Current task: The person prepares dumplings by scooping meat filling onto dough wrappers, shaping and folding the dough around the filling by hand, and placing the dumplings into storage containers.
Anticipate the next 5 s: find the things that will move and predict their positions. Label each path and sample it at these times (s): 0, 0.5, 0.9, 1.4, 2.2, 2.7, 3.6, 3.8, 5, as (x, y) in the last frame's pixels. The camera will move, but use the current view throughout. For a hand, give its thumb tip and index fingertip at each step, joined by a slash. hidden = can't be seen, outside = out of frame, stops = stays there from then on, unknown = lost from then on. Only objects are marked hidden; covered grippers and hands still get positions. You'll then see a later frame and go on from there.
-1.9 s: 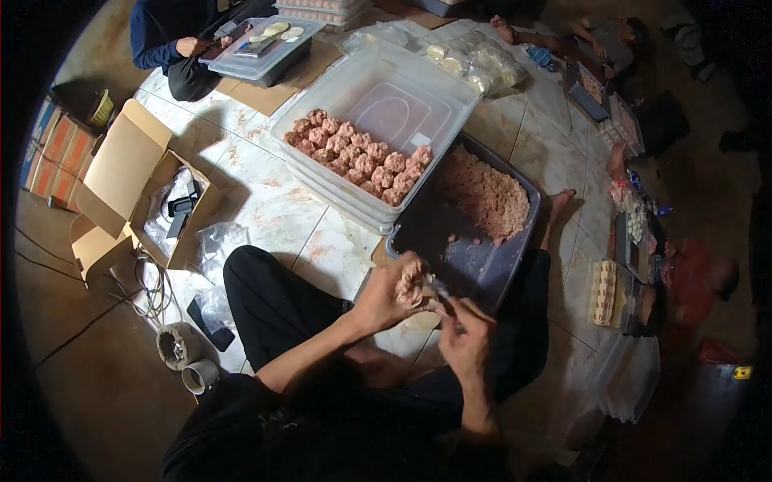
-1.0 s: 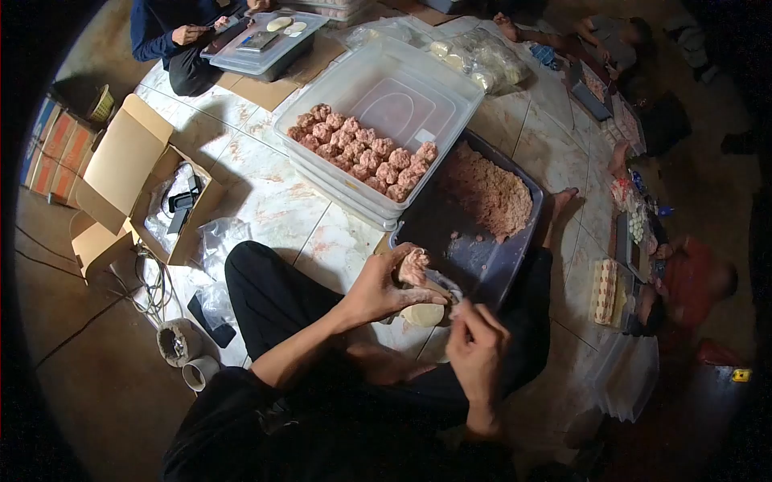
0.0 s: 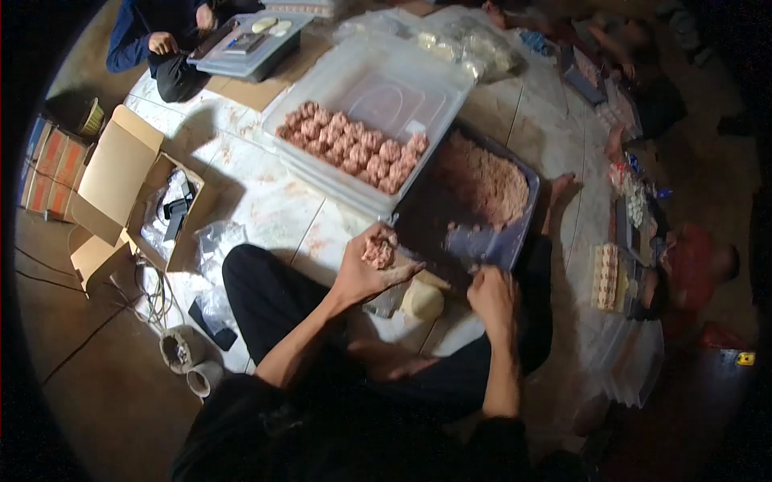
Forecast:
metal fork with blue handle: (473, 271) (439, 283) (421, 289) (420, 297) (424, 296) (425, 299) (440, 292) (513, 225) hidden
open-topped meat dumpling: (379, 252) (406, 259) (406, 271) (376, 260) (380, 283) stops
open-topped meat dumpling: hidden hidden hidden hidden hidden hidden (407, 303) (402, 273) (403, 303)
left hand: (421, 263)/(406, 253) (418, 277)/(412, 259) (415, 275)/(405, 270) (402, 262)/(376, 269) (383, 293)/(385, 274) (353, 242)/(354, 245) (399, 260)/(421, 279) (408, 266)/(418, 272) (402, 303)/(420, 281)
right hand: (480, 274)/(480, 282) (457, 295)/(460, 297) (435, 302)/(438, 299) (416, 313)/(425, 311) (422, 306)/(431, 294) (426, 311)/(431, 305) (453, 311)/(457, 301) (512, 233)/(509, 231) (479, 231)/(479, 230)

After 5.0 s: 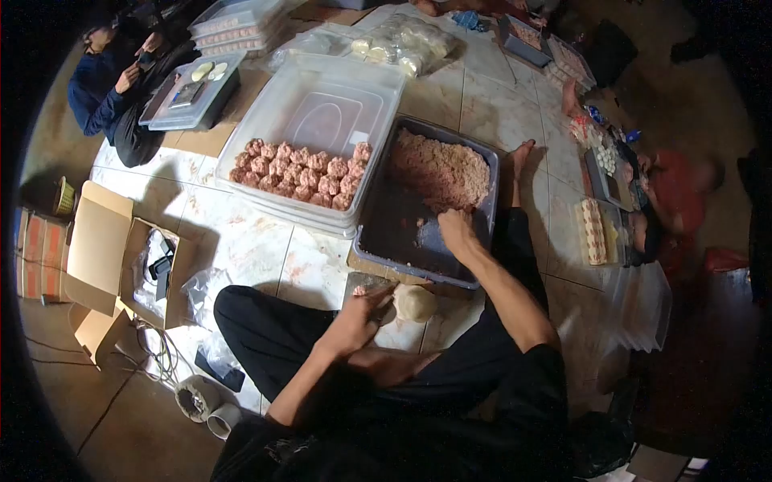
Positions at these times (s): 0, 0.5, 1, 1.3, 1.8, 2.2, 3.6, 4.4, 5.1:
metal fork with blue handle: hidden hidden (421, 233) (406, 228) (396, 278) (384, 274) (395, 271) (398, 256) (414, 288)
open-topped meat dumpling: (384, 308) (298, 287) (351, 291) (335, 273) (350, 264) (353, 267) (353, 272) (380, 287) (374, 282)
left hand: (383, 309)/(395, 285) (304, 277)/(315, 267) (339, 283)/(349, 275) (317, 257)/(338, 249) (311, 252)/(359, 245) (316, 248)/(367, 248) (314, 251)/(361, 248) (395, 293)/(388, 276) (409, 297)/(386, 269)
right hand: (448, 220)/(448, 219) (458, 220)/(457, 221) (428, 241)/(427, 239) (415, 237)/(417, 238) (411, 292)/(416, 292) (392, 283)/(401, 289) (404, 281)/(406, 276) (398, 278)/(404, 281) (416, 303)/(414, 297)

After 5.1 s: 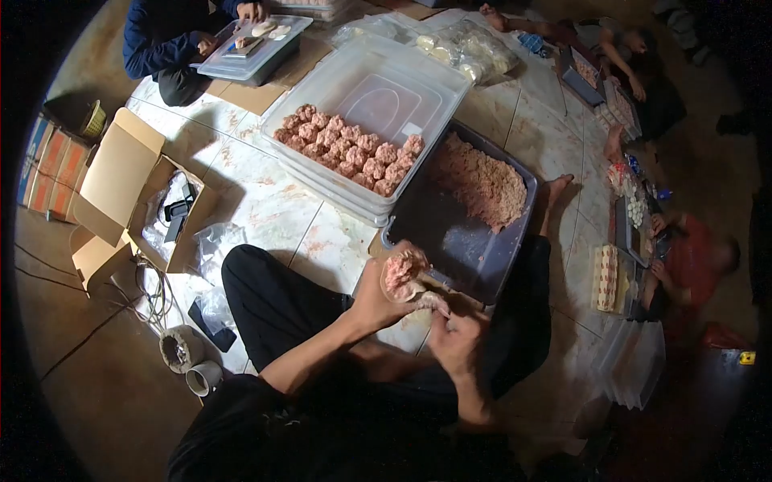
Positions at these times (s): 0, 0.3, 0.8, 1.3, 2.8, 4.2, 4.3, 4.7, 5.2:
metal fork with blue handle: (439, 289) (440, 284) (436, 318) (456, 293) (431, 291) (452, 247) (451, 239) (452, 252) (452, 252)
open-topped meat dumpling: (375, 284) (375, 284) (375, 284) (375, 284) (375, 284) (375, 284) (376, 270) (382, 207) (391, 115)
open-topped meat dumpling: (403, 275) (386, 269) (401, 273) (372, 257) (404, 276) (293, 270) (321, 297) (329, 296) (375, 278)
left hand: (434, 298)/(417, 265) (424, 294)/(405, 251) (437, 301)/(411, 275) (411, 280)/(389, 261) (411, 288)/(408, 277) (343, 266)/(314, 271) (360, 292)/(335, 289) (355, 287)/(338, 294) (375, 300)/(378, 274)
right hand: (438, 305)/(437, 299) (450, 305)/(450, 297) (430, 314)/(430, 310) (459, 305)/(461, 301) (439, 304)/(443, 299) (455, 248)/(457, 243) (451, 234)/(458, 225) (359, 293)/(360, 281) (383, 115)/(383, 106)

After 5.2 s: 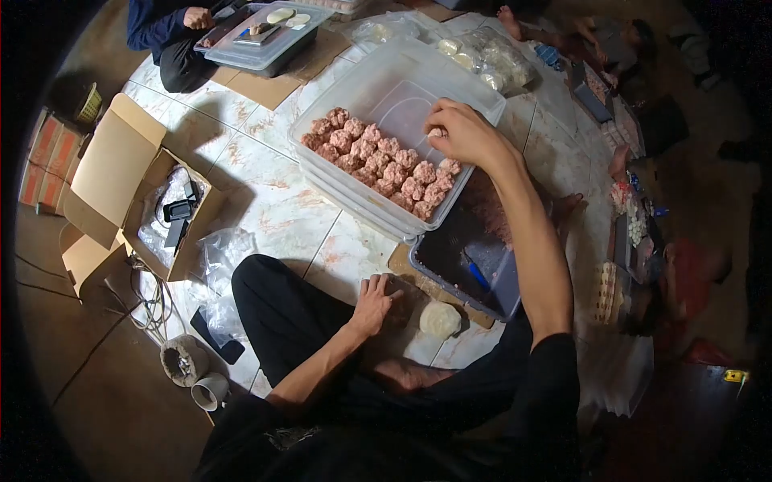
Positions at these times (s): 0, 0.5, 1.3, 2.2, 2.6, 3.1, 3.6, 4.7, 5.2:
metal fork with blue handle: (474, 271) (474, 271) (474, 271) (474, 259) (481, 267) (494, 281) (515, 305) (447, 311) (494, 297)
open-topped meat dumpling: (435, 134) (438, 144) (443, 161) stops
open-topped meat dumpling: (393, 293) (396, 307) (433, 131) (417, 145) stops
open-topped meat dumpling: hidden hidden hidden hidden hidden (450, 320) (431, 282) (404, 283) (456, 321)
left hand: (393, 314)/(398, 289) (354, 259)/(356, 271) (355, 262)/(355, 274) (448, 344)/(451, 328) (437, 336)/(445, 326) (452, 331)/(458, 327) (416, 260)/(440, 263) (370, 262)/(412, 264) (443, 279)/(466, 291)
right hand: (427, 132)/(427, 121) (439, 177)/(440, 149) (426, 136)/(425, 120) (465, 263)/(472, 255) (537, 249)/(534, 250) (505, 267)/(503, 266) (513, 316)/(510, 300) (453, 321)/(450, 310) (469, 303)/(470, 304)

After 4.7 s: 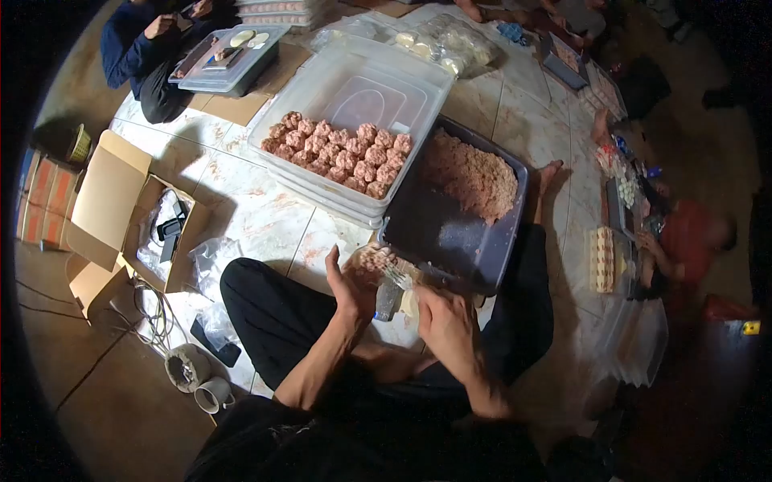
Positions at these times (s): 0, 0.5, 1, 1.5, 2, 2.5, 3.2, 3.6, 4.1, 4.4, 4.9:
metal fork with blue handle: (402, 280) (446, 259) (442, 282) (441, 285) (463, 276) (460, 272) (456, 278) (413, 289) (491, 224) (467, 252) (435, 289)
open-topped meat dumpling: (372, 264) (421, 293) (415, 266) (399, 240) (398, 253) (396, 248) (392, 252) (403, 270) (395, 259) (406, 283) (410, 275)
left hand: (335, 247)/(379, 245) (397, 250)/(432, 263) (427, 278)/(417, 240) (429, 275)/(409, 222) (423, 280)/(413, 253) (430, 271)/(405, 253) (425, 269)/(403, 259) (408, 274)/(397, 265) (413, 272)/(399, 259) (426, 287)/(412, 286) (418, 287)/(414, 280)
right hand: (420, 294)/(416, 284) (431, 273)/(435, 275) (440, 291)/(439, 292) (458, 299)/(454, 290) (474, 299)/(470, 286) (467, 293)/(465, 278) (467, 295)/(466, 289) (430, 299)/(433, 296) (503, 243)/(505, 232) (495, 186)/(499, 183) (450, 303)/(453, 299)

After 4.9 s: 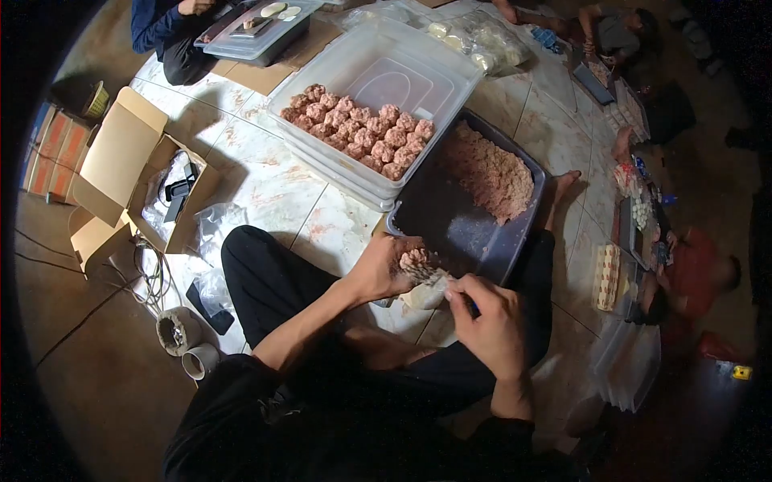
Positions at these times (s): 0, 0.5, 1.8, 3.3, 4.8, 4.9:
metal fork with blue handle: (442, 277) (439, 293) (421, 274) (485, 217) (441, 274) (436, 271)
open-topped meat dumpling: (416, 261) (394, 255) hidden (372, 267) (372, 267) hidden
round dough wrapper with filling: hidden hidden (390, 282) (324, 262) (421, 244) (409, 247)
left hand: (422, 275)/(419, 267) (419, 263)/(407, 257) (385, 230)/(419, 258) (319, 242)/(335, 237) (440, 248)/(443, 236) (434, 252)/(431, 247)
right hand: (454, 295)/(457, 291) (436, 295)/(447, 284) (436, 274)/(440, 276) (487, 217)/(490, 223) (446, 277)/(446, 268) (440, 278)/(438, 270)

